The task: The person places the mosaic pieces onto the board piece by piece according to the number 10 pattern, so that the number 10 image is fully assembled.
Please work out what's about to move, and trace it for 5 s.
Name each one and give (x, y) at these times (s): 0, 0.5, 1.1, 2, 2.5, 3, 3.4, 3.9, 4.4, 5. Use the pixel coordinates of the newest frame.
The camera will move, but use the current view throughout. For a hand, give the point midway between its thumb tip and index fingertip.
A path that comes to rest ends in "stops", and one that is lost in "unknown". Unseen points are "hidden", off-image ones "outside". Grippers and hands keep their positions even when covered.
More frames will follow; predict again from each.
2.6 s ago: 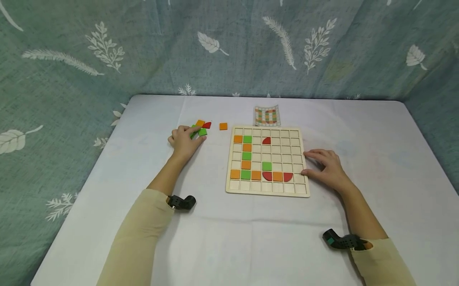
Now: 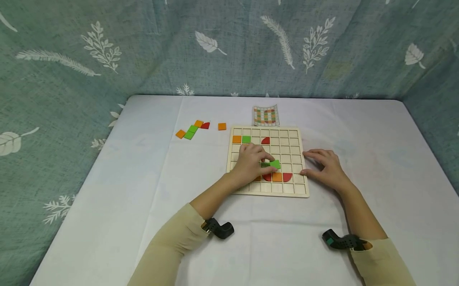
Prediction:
green square tile: (275, 164) (287, 167) stops
orange square tile: (181, 133) (181, 133) (181, 133) (181, 133) (181, 133) (181, 133) (181, 135) (181, 142) (194, 150) (217, 153)
left hand: (266, 166) (279, 167) (271, 163) (221, 146) (194, 141) (177, 136) (174, 134) (173, 142) (185, 150) (208, 155)

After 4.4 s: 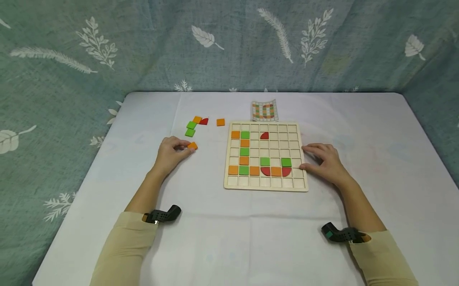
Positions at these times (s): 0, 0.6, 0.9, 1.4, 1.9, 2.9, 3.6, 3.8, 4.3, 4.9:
orange square tile: (192, 146) (215, 149) (229, 149) (254, 147) (264, 151) stops
left hand: (183, 147) (207, 151) (221, 151) (245, 150) (256, 152) (263, 153) (280, 161) (278, 160) (260, 149) (230, 131)

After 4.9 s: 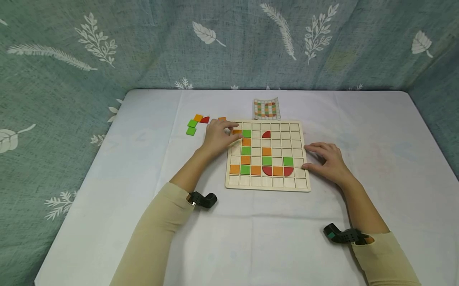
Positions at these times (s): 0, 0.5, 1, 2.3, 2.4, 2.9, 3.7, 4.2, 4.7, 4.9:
orange square tile: (222, 119) (222, 121) (222, 125) (261, 137) (265, 140) (287, 149) stops
left hand: (232, 130) (215, 120) (215, 125) (254, 138) (258, 140) (280, 149) (274, 149) (259, 144) (235, 137) (225, 135)

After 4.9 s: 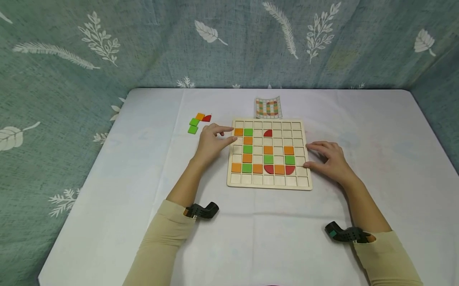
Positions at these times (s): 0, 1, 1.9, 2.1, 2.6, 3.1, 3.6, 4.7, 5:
green square tile: (193, 130) (192, 129) (202, 132) (206, 134) (219, 132) (238, 132) (258, 131) (268, 142) (268, 142)
left hand: (226, 133) (186, 125) (195, 132) (199, 134) (212, 133) (230, 134) (251, 132) (256, 138) (246, 132)

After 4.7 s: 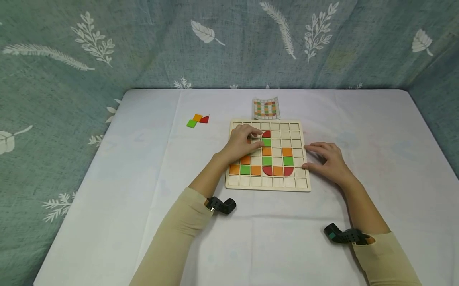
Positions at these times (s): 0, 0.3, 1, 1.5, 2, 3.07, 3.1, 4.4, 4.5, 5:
green square tile: (191, 124) (191, 124) (191, 124) (191, 124) (191, 124) (201, 133) (204, 134) (260, 136) (266, 138) (285, 143)
left hand: (254, 139) (244, 133) (217, 123) (199, 120) (183, 120) (195, 134) (196, 134) (254, 137) (259, 138) (278, 144)

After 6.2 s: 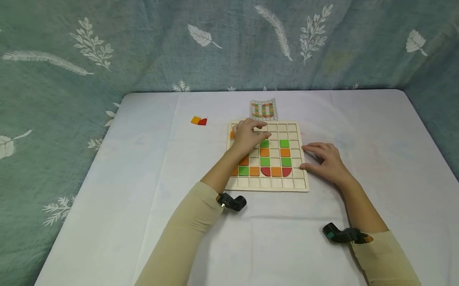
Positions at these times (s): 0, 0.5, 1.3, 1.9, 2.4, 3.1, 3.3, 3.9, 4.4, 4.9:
orange square tile: (196, 120) (196, 120) (196, 120) (196, 126) (199, 131) (217, 130) (230, 132) (254, 130) (270, 135) (274, 136)
left hand: (261, 129) (232, 118) (189, 120) (187, 126) (190, 131) (210, 130) (220, 132) (244, 131) (262, 135) (266, 135)

